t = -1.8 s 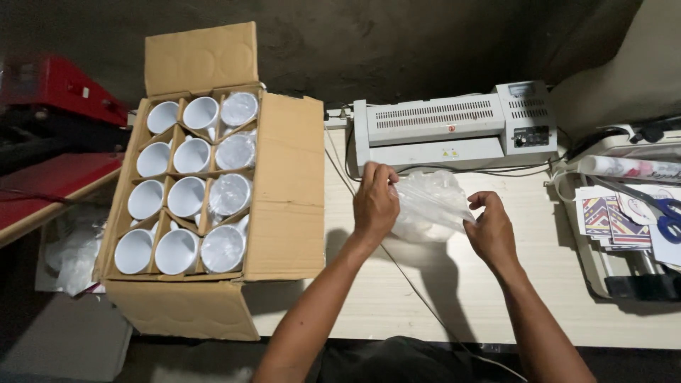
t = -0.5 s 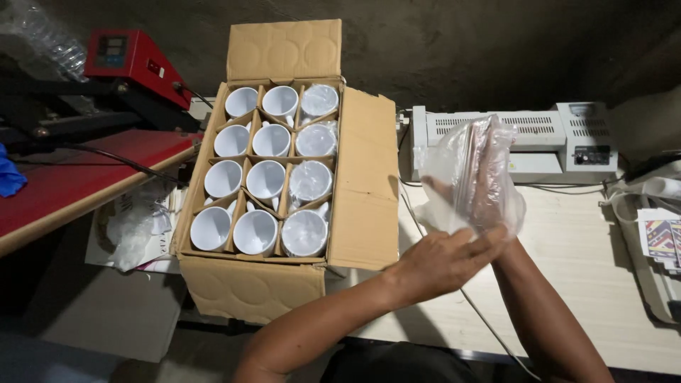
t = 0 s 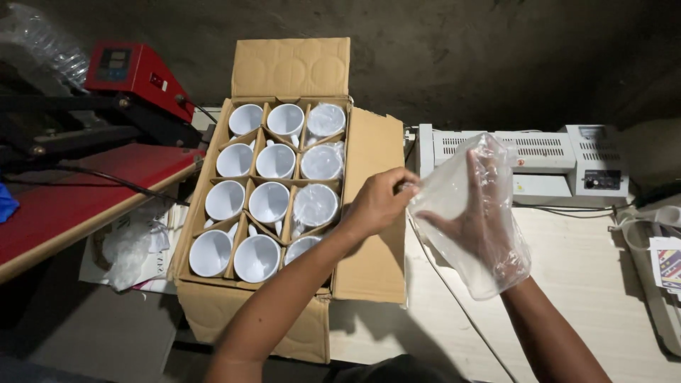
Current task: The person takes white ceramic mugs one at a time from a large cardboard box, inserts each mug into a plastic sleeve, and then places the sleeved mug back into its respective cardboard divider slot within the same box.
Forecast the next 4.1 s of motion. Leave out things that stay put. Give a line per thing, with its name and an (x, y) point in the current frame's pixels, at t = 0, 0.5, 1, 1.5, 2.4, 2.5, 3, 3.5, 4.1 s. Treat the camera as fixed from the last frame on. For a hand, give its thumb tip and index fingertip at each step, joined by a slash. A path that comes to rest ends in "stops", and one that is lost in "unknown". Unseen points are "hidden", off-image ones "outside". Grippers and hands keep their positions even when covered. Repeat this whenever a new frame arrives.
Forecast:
clear plastic sleeve: (471, 213) (467, 191) (467, 202) (467, 189) (470, 186) (472, 186) (446, 178) (405, 198) (435, 168)
left hand: (418, 189)/(415, 175) (431, 229)/(432, 210) (447, 182)/(450, 173) (455, 218)/(462, 219) (414, 201)/(437, 191) (442, 213)/(446, 191) (413, 196)/(424, 189) (362, 192)/(379, 163) (365, 198)/(369, 173)
right hand: (421, 223)/(471, 155) (429, 181)/(484, 121) (454, 211)/(448, 201) (447, 203)/(452, 176) (457, 250)/(469, 166) (456, 249)/(461, 163) (444, 244)/(462, 182) (398, 173)/(390, 152) (294, 132)/(284, 126)

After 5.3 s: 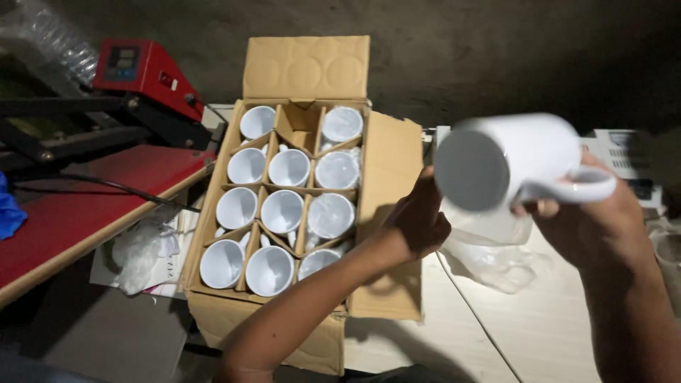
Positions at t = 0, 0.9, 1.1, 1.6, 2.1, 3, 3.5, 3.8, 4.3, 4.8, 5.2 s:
white ceramic mug: (513, 162) (559, 224) (555, 215) (563, 217) (550, 230) (534, 235) (518, 238) (525, 251) (511, 244) (514, 244) (504, 242)
clear plastic sleeve: (484, 221) (557, 218) (568, 227) (599, 248) (572, 255) (555, 260) (537, 255) (553, 273) (528, 244) (536, 243) (518, 237)
left hand: (441, 220)/(457, 180) (568, 298)/(637, 275) (597, 312)/(664, 296) (600, 261)/(606, 243) (518, 204)/(545, 216) (516, 197)/(525, 207) (484, 218)/(518, 215) (489, 224)/(520, 226) (477, 222)/(514, 225) (480, 223)/(514, 224) (474, 228)/(508, 228)
right hand: (591, 173)/(545, 164) (558, 264)/(554, 246) (539, 264)/(550, 240) (533, 266)/(544, 242) (548, 286)/(557, 260) (543, 283)/(546, 258) (570, 276)/(561, 252) (583, 232)/(577, 216) (586, 302)/(562, 276) (565, 249)/(593, 209) (612, 254)/(614, 209)

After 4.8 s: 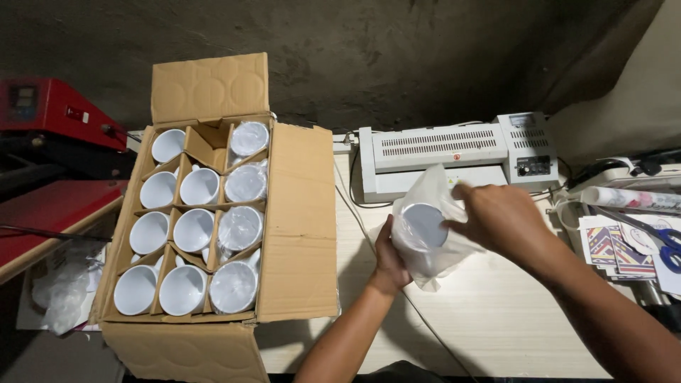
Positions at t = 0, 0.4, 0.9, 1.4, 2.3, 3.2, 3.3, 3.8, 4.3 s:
white ceramic mug: (420, 231) (412, 230) (402, 232) (417, 248) (409, 219) (224, 120) (210, 124) (199, 133) (203, 140)
clear plastic sleeve: (431, 228) (424, 224) (409, 224) (416, 241) (403, 218) (221, 123) (208, 126) (198, 135) (203, 140)
left hand: (388, 216)/(421, 212) (384, 221)/(417, 216) (378, 223)/(405, 215) (390, 230)/(422, 227) (389, 218)/(380, 192) (191, 170)/(177, 152) (196, 174)/(192, 166) (180, 177)/(179, 173) (184, 172)/(184, 159)
right hand: (443, 229)/(465, 190) (467, 228)/(466, 187) (457, 257)/(463, 180) (425, 215)/(431, 211) (424, 255)/(418, 223) (213, 97)/(211, 100) (198, 98)/(205, 95) (165, 131)/(178, 99) (192, 145)/(196, 120)

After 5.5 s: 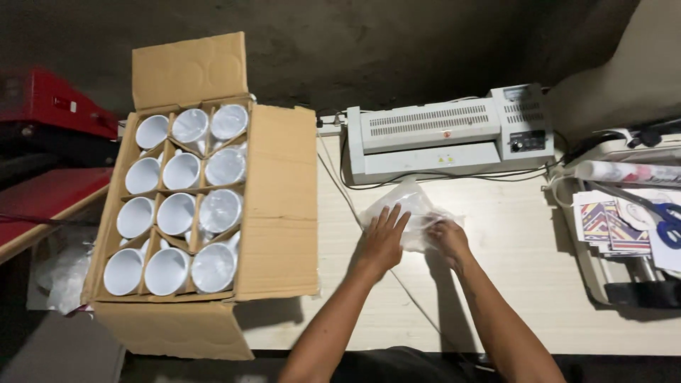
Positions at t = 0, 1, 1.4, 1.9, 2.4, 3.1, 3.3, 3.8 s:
clear plastic sleeve: (410, 215) (425, 221) (425, 208) (382, 217) (342, 227) (262, 181) (253, 176) (183, 168)
left hand: (399, 244)/(404, 211) (402, 237)/(404, 209) (433, 210)/(413, 185) (356, 217)/(356, 205) (321, 246)/(321, 237) (223, 189)/(234, 181) (204, 169)/(220, 169) (168, 193)/(113, 171)
right hand: (437, 227)/(433, 222) (452, 230)/(452, 228) (456, 209)/(454, 204) (421, 198)/(412, 202) (372, 155)/(365, 177) (284, 125)/(277, 133) (270, 119)/(264, 133) (219, 142)/(227, 118)

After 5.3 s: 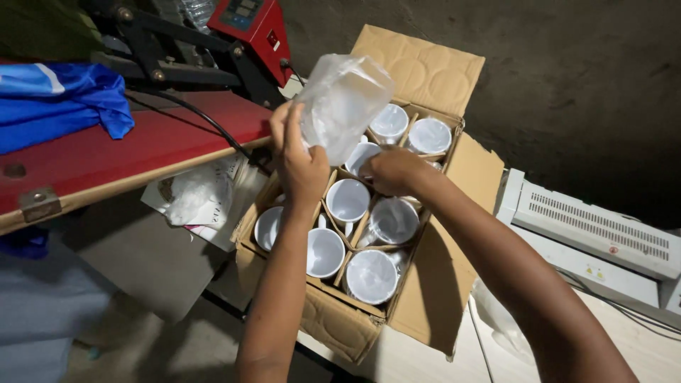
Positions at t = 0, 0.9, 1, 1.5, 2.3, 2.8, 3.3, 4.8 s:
white ceramic mug: (363, 160) (530, 150) (558, 162) (503, 211) (624, 314) outside outside outside
clear plastic sleeve: (343, 104) (400, 121) (445, 148) (448, 186) (602, 262) outside outside outside
left hand: (308, 145)/(298, 102) (360, 161)/(365, 107) (396, 175)/(424, 129) (478, 229)/(513, 172) (607, 318)/outside (680, 360)/outside outside (651, 373)/(660, 371)
right hand: (373, 180)/(358, 169) (541, 188)/(525, 162) (577, 208)/(563, 167) (479, 249)/(480, 226) (600, 355)/(601, 325) outside (646, 380)/outside (635, 374)/(657, 368)

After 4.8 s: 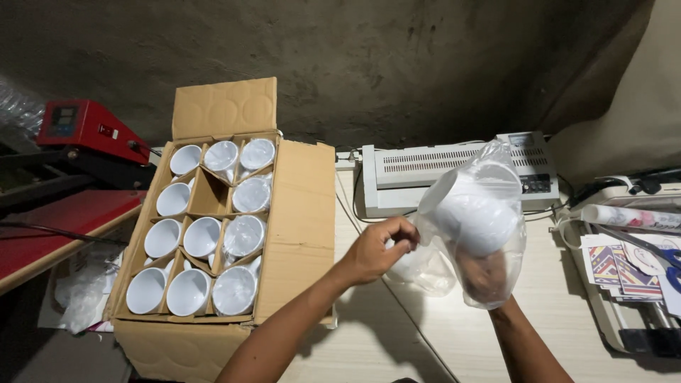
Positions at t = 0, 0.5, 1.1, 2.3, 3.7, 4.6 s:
white ceramic mug: (473, 211) (437, 225) (430, 243) (432, 245) (426, 236) (269, 245)
clear plastic sleeve: (475, 223) (445, 239) (444, 256) (427, 235) (422, 239) (262, 242)
left hand: (409, 245)/(415, 240) (406, 206)/(415, 192) (390, 222)/(424, 224) (399, 227)/(434, 226) (397, 220)/(425, 219) (238, 232)/(269, 211)
right hand: (450, 251)/(457, 239) (443, 267)/(437, 250) (453, 221)/(444, 191) (448, 220)/(447, 219) (417, 274)/(438, 253) (261, 286)/(253, 211)

